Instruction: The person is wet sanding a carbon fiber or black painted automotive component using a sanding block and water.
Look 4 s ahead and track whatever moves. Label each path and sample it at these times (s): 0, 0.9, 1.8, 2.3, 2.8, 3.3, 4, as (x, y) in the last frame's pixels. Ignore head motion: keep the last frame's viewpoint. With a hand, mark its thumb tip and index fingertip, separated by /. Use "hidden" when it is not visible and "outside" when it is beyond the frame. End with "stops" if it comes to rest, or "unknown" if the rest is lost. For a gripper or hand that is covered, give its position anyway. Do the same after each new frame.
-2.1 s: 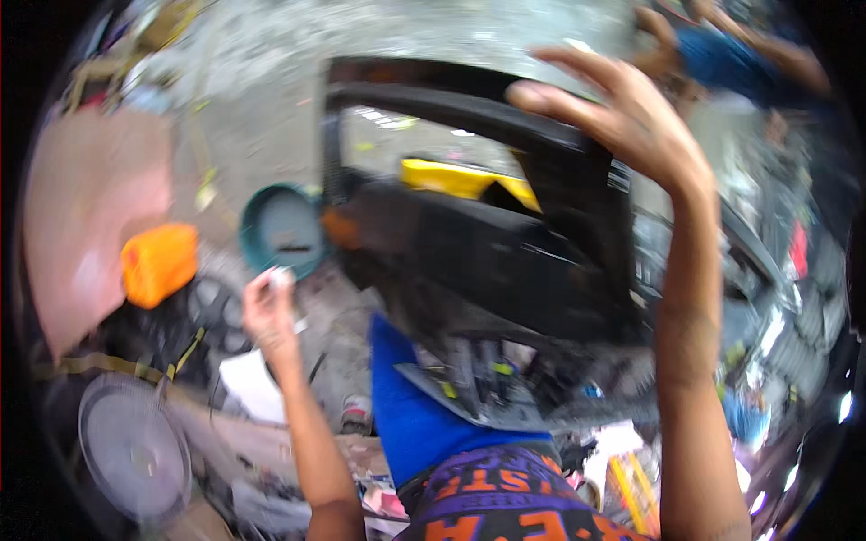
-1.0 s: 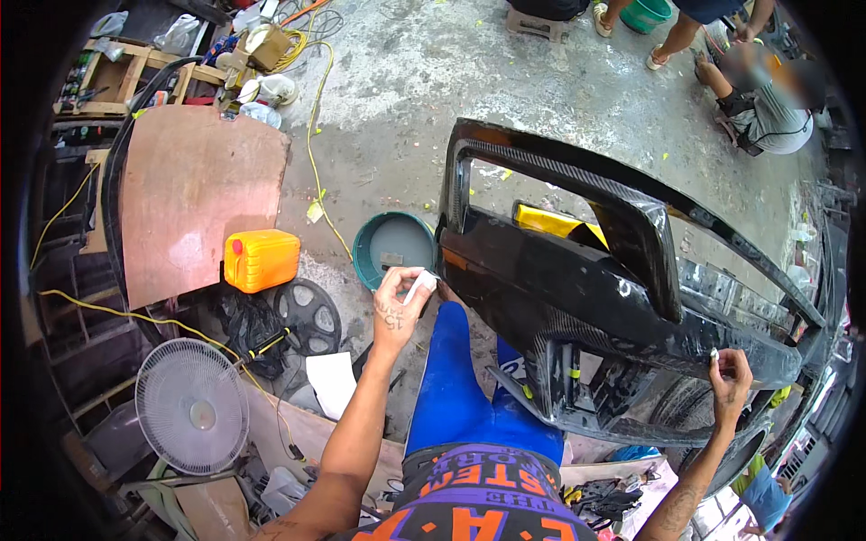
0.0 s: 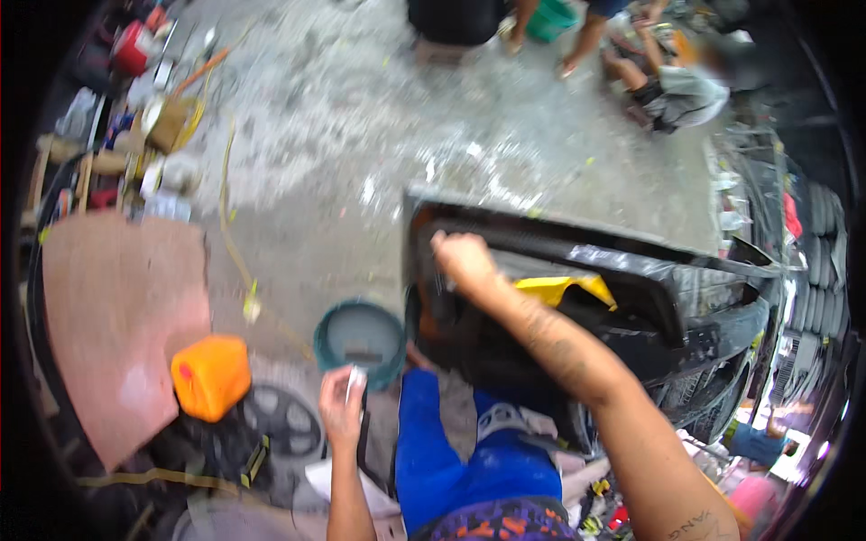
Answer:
white sanding block: (356, 381) (442, 344) (509, 413) (470, 447) (539, 455) (624, 435) (627, 436)
small sandpaper-wrapped block: (440, 238) (709, 350) (740, 341) stops
left hand: (360, 381)/(353, 372) (454, 336)/(443, 325) (520, 406)/(508, 394) (481, 440)/(471, 427) (551, 453)/(540, 441) (633, 430)/(625, 424) (637, 431)/(629, 426)
right hand: (445, 259)/(443, 243) (693, 343)/(695, 342) (707, 344)/(718, 333) (605, 449)/(618, 433) (611, 450)/(614, 437) (612, 465)/(602, 459) (608, 456)/(596, 455)

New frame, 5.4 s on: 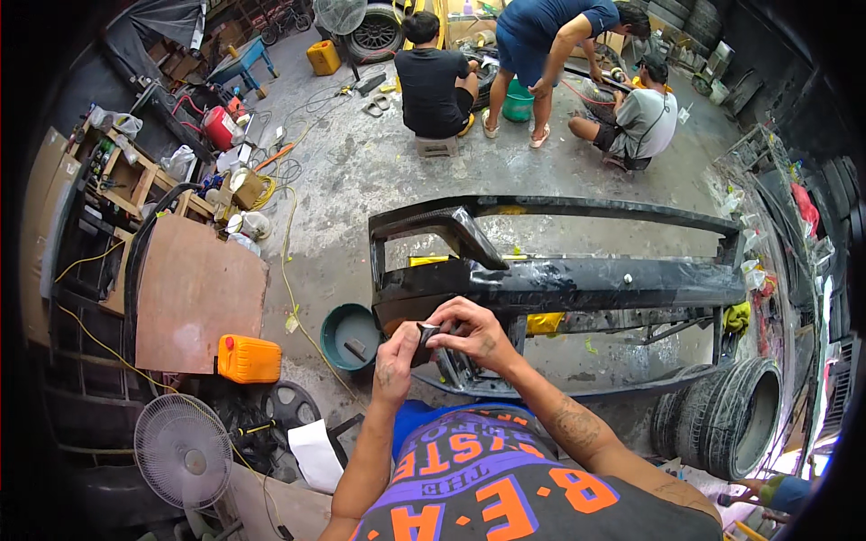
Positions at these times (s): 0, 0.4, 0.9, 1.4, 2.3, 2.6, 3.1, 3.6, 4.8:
white sanding block: hidden (438, 293) (395, 296) (374, 322) (359, 323) (359, 329) (359, 334) (429, 342) hidden
black sandpaper sheet: (425, 341) (430, 313) (396, 319) (398, 300) (378, 299) (373, 306) (369, 307) (419, 351) hidden
left hand: (415, 329)/(431, 330) (432, 301)/(440, 294) (386, 299)/(408, 298) (367, 288)/(394, 284) (343, 291)/(382, 268) (344, 290)/(385, 278) (337, 293)/(382, 285) (407, 339)/(441, 340) (387, 353)/(384, 350)
right hand: (434, 341)/(431, 324) (448, 311)/(450, 299) (413, 316)/(418, 309) (413, 307)/(420, 291) (399, 295)/(404, 290) (387, 305)/(392, 285) (382, 304)/(378, 288) (432, 348)/(440, 264) (673, 160)/(678, 160)

